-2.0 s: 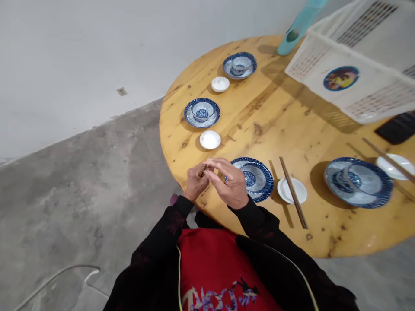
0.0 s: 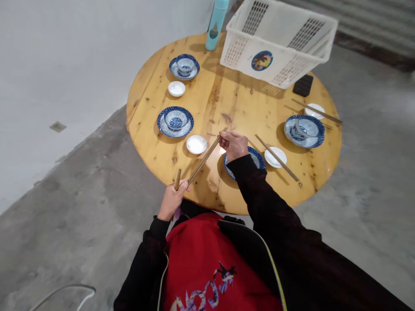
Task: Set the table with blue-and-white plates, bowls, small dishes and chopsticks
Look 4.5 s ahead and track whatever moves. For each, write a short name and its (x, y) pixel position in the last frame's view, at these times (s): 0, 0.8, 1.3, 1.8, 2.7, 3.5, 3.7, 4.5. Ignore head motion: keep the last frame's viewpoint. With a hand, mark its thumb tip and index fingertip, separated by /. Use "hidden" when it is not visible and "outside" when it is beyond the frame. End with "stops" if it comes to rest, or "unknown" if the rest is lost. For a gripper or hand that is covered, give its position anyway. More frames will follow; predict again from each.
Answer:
pair of wooden chopsticks: (205, 158) (195, 148) (196, 145) stops
pair of wooden chopsticks: (178, 181) (178, 172) (177, 167) (176, 165) (153, 160) (116, 171) (118, 169) (121, 162)
right hand: (218, 131)/(223, 134) (206, 127)/(208, 128) (206, 128)/(208, 128) (205, 126)/(208, 128) (201, 132)/(199, 134) (175, 175)/(182, 174) (178, 169)/(186, 169) (179, 166)/(185, 168)

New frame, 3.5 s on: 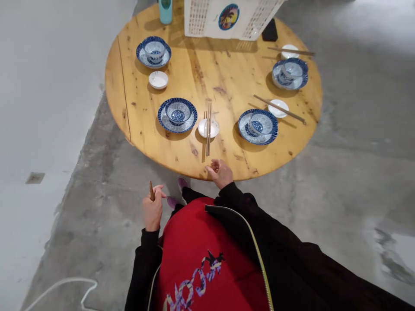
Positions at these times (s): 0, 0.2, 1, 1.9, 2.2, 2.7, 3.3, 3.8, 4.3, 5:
pair of wooden chopsticks: (152, 192) (153, 188) (151, 181) (150, 183) (157, 191) (138, 195) (114, 96) (107, 86) (120, 76) (146, 76)
left hand: (159, 191)/(165, 197) (161, 187)/(166, 195) (159, 179)/(163, 188) (159, 181)/(164, 189) (171, 187)/(173, 190) (148, 196)/(149, 192) (102, 160)/(105, 155) (109, 118)/(116, 118) (104, 93)/(111, 104) (129, 82)/(133, 92)
right hand: (206, 166)/(209, 163) (204, 159)/(209, 156) (204, 156)/(207, 156) (197, 158)/(196, 160) (153, 190)/(151, 188) (131, 192)/(137, 199) (115, 89)/(121, 102) (112, 76)/(113, 88) (120, 53)/(129, 67) (156, 64)/(159, 69)

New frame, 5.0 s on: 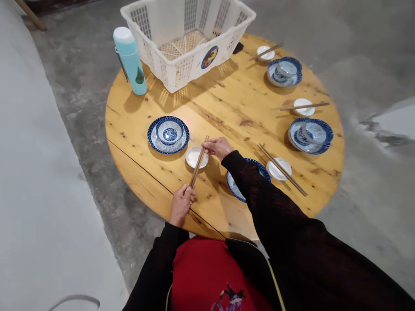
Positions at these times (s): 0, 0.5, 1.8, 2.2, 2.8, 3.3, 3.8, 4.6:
pair of wooden chopsticks: (198, 164) (198, 158) (197, 156) (197, 156) (198, 156) (197, 161) (201, 147) (192, 156)
left hand: (193, 186)/(196, 189) (194, 179)/(196, 183) (192, 177)/(191, 179) (191, 176)/(193, 178) (187, 176)/(188, 176) (178, 175)/(179, 173) (198, 159)/(192, 158) (181, 187)/(180, 183)
right hand: (199, 145)/(204, 147) (199, 141)/(203, 145) (199, 142)/(203, 144) (199, 141)/(203, 143) (201, 139)/(205, 144) (218, 140)/(219, 141) (232, 192)/(230, 190) (224, 209)/(220, 207)

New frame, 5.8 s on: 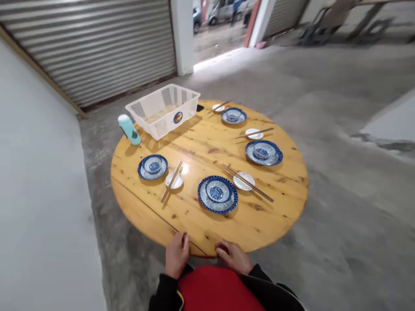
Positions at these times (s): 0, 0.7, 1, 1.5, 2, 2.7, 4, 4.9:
pair of wooden chopsticks: (248, 183) (248, 183) (248, 183) (248, 183) (247, 180) (286, 185) (343, 139) (307, 119)
pair of wooden chopsticks: (172, 181) (172, 181) (172, 181) (169, 174) (213, 184) (279, 185) (330, 147) (301, 126)
left hand: (186, 237)/(189, 236) (190, 220)/(185, 213) (174, 197)/(167, 192) (171, 193)/(170, 191) (224, 203)/(228, 207) (306, 204)/(306, 214) (355, 138)/(353, 148) (304, 113)/(302, 122)
right hand: (217, 250)/(215, 252) (276, 251)/(271, 251) (284, 252)/(278, 254) (282, 211)/(276, 205) (259, 200)/(260, 204) (289, 218)/(274, 210) (358, 168)/(359, 184) (275, 129)/(272, 130)

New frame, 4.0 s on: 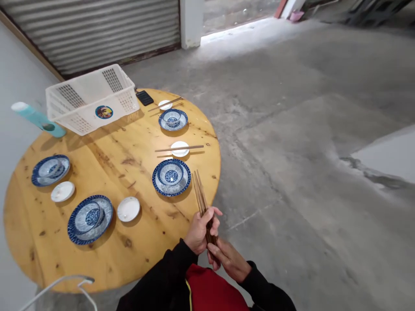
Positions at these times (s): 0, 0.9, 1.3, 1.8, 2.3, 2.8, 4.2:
pair of wooden chopsticks: (203, 206) (196, 170) (196, 164) (196, 150) (205, 146) (215, 134) (200, 105)
pair of wooden chopsticks: (203, 206) (196, 171) (196, 165) (196, 151) (205, 147) (214, 136) (200, 107)
pair of wooden chopsticks: (180, 149) (178, 151) (193, 149) (202, 140) (212, 136) (220, 123) (201, 95)
left hand: (214, 208)/(219, 216) (200, 153)/(204, 160) (197, 145)/(198, 152) (209, 131)/(212, 141) (216, 133)/(222, 146) (232, 117)/(232, 127) (198, 85)/(204, 94)
right hand: (208, 243)/(209, 257) (199, 156)/(199, 154) (210, 153)/(213, 158) (223, 154)/(223, 159) (226, 152)/(227, 166) (231, 145)/(235, 153) (190, 98)/(186, 99)

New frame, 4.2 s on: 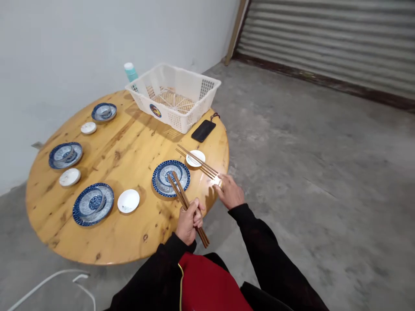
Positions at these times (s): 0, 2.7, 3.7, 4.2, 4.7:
pair of wooden chopsticks: (187, 208) (221, 120) (179, 79) (186, 93) (191, 104)
pair of wooden chopsticks: (187, 208) (221, 120) (179, 79) (186, 93) (191, 104)
pair of wooden chopsticks: (187, 208) (221, 120) (179, 79) (186, 93) (191, 104)
pair of wooden chopsticks: (200, 162) (220, 128) (178, 87) (185, 99) (191, 108)
left hand: (200, 198)/(202, 210) (228, 138)/(226, 145) (194, 116)/(187, 122) (195, 140)/(192, 150) (196, 140)/(194, 149)
right hand: (216, 184)/(218, 178) (210, 108)/(209, 117) (179, 86)/(181, 87) unknown

